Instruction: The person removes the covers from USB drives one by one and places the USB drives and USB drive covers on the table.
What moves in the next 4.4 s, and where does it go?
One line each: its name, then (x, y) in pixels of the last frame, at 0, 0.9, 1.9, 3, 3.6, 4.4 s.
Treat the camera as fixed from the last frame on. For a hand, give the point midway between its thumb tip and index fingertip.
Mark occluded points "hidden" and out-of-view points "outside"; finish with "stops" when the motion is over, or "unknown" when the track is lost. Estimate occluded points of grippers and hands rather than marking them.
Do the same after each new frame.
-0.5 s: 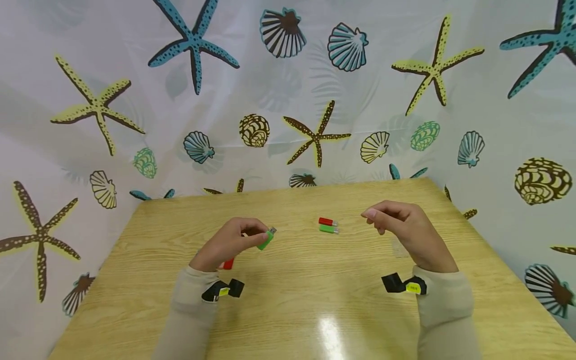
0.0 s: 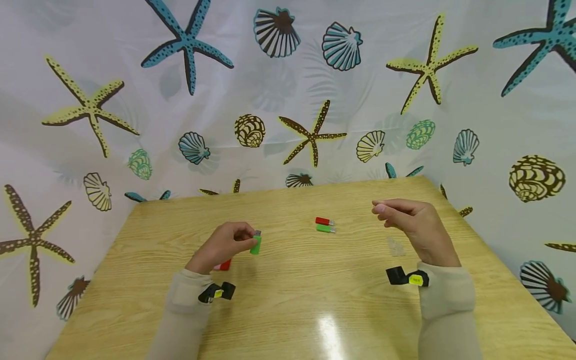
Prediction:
green USB drive: (256, 243) (248, 249) (245, 257) (240, 262) stops
clear USB cover: (375, 205) (402, 222) (398, 238) stops
left hand: (262, 238) (252, 243) (250, 248) (245, 252) stops
right hand: (374, 206) (398, 216) (394, 231) stops

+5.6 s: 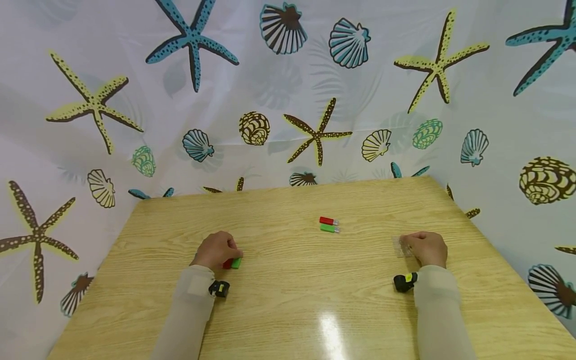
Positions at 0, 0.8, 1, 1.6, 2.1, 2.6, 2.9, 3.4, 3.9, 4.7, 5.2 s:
green USB drive: (328, 228) (328, 228) (328, 228) (328, 228) (328, 228) (330, 231) (330, 231) (320, 229) (307, 226) (295, 226) (295, 230)
clear USB cover: (337, 230) (337, 230) (337, 230) (337, 230) (337, 230) (337, 231) (338, 229) (328, 229) (316, 224) (306, 224) hidden
left hand: (243, 250) (254, 245) (268, 242) (308, 232) (324, 225) (328, 228) (327, 230) (318, 228) (304, 226) (291, 228) (291, 230)
right hand: (398, 237) (401, 235) (401, 234) (403, 233) (403, 233) (404, 233) (404, 233) (396, 227) (343, 215) (310, 221) (304, 227)

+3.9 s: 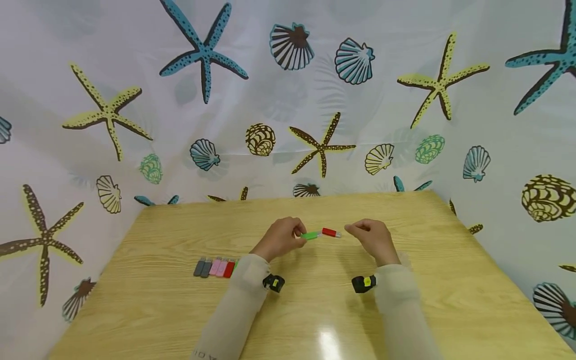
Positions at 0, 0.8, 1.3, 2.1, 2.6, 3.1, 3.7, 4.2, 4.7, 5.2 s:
green USB drive: (310, 236) (298, 236) (298, 240) (303, 244) stops
left hand: (307, 235) (294, 237) (295, 240) (304, 237) (304, 241) (305, 243) stops
right hand: (346, 225) (313, 231) (308, 236) (308, 242) stops

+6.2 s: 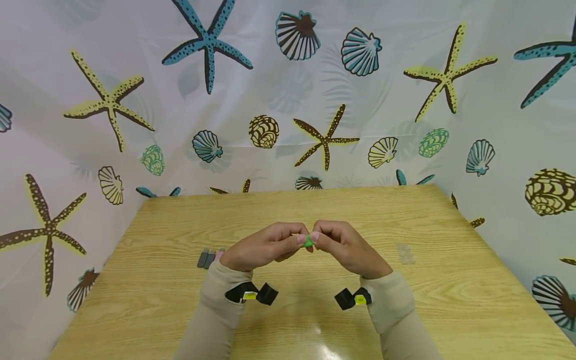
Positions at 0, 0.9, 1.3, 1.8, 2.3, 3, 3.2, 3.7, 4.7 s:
green USB drive: (308, 242) (308, 244) (307, 243) (305, 240) (304, 239) (300, 236) (296, 236) (288, 235) (271, 240)
clear USB cover: hidden hidden hidden hidden hidden (318, 231) (321, 228) (336, 227) (406, 215)
left hand: (308, 240) (306, 244) (305, 244) (304, 241) (304, 239) (302, 235) (300, 234) (293, 233) (277, 234)
right hand: (314, 239) (314, 242) (315, 242) (312, 237) (310, 231) (318, 226) (321, 225) (336, 226) (402, 213)

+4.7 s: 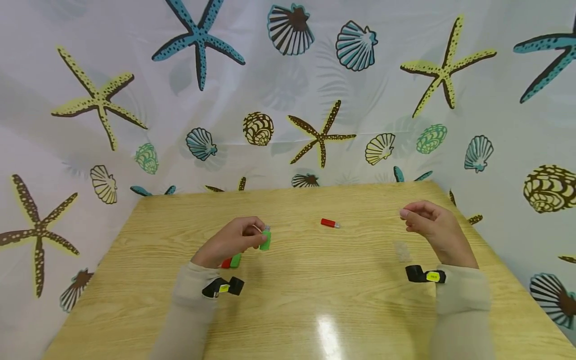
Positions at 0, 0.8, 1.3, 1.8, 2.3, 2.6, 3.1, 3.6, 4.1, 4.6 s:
green USB drive: (265, 239) (253, 259) (249, 262) (250, 261) (250, 258) (248, 257) stops
clear USB cover: (402, 213) (413, 234) (413, 243) (415, 253) (413, 249) (413, 249) (411, 249) (414, 247) hidden hidden
left hand: (271, 233) (257, 250) (254, 251) (254, 248) (254, 247) (256, 247) (251, 246) (253, 243) (269, 232) (312, 222)
right hand: (398, 211) (407, 230) (409, 239) (411, 245) (406, 245) (410, 246) (406, 245) (409, 242) (410, 236) (408, 231)

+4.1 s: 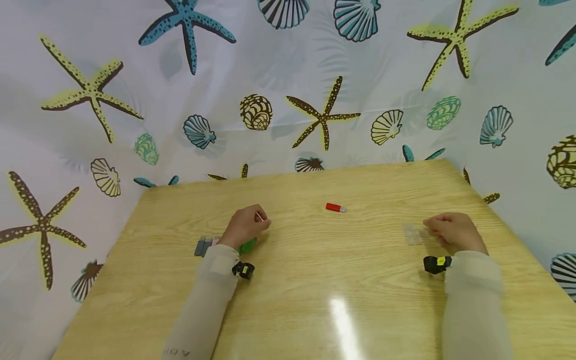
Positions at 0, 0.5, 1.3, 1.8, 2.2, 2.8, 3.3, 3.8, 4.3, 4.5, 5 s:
red USB drive with clear cover: (335, 208) (335, 208) (336, 212) (338, 215) (330, 214) (310, 215) (290, 220) (285, 227) (285, 236) stops
left hand: (272, 220) (316, 209) (338, 209) (337, 215) (332, 214) (311, 215) (292, 220) (288, 227) (287, 235) (289, 238) (292, 235)
right hand: (419, 220) (416, 215) (414, 213) (411, 214) (400, 211) (375, 210) (350, 212) (314, 219) (302, 232) (300, 236) (300, 240)

